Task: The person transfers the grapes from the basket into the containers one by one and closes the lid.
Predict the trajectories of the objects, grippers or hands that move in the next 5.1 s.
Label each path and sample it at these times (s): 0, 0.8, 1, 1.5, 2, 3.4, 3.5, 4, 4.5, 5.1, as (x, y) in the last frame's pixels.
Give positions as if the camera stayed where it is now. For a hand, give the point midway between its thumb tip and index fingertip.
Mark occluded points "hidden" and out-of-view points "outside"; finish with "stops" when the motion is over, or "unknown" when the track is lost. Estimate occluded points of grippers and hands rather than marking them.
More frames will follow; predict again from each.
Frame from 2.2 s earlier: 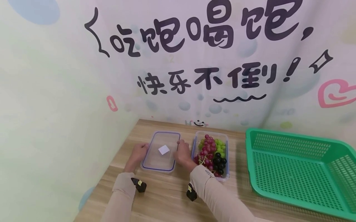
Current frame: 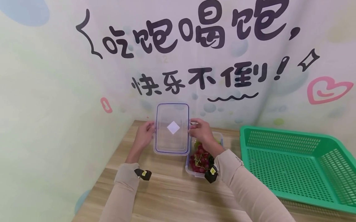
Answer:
clear plastic lid with blue rim: (172, 128) (180, 119) (183, 118) (188, 117) (194, 117) (209, 126) (209, 127) (210, 132) (207, 138) (207, 146)
left hand: (154, 124) (161, 117) (163, 117) (169, 117) (175, 117) (190, 125) (190, 126) (192, 130) (195, 140) (194, 147)
right hand: (189, 125) (198, 118) (200, 118) (206, 118) (211, 120) (224, 129) (224, 129) (226, 135) (225, 139) (220, 139)

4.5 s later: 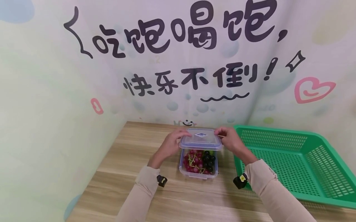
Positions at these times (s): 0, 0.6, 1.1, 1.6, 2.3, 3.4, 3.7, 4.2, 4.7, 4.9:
clear plastic lid with blue rim: (201, 138) (201, 146) (200, 149) (200, 149) stops
left hand: (188, 140) (188, 147) (186, 151) (189, 142) (187, 139) (183, 142) (182, 144) (185, 145) stops
right hand: (218, 139) (213, 139) (211, 142) (211, 143) (212, 144) (217, 148) stops

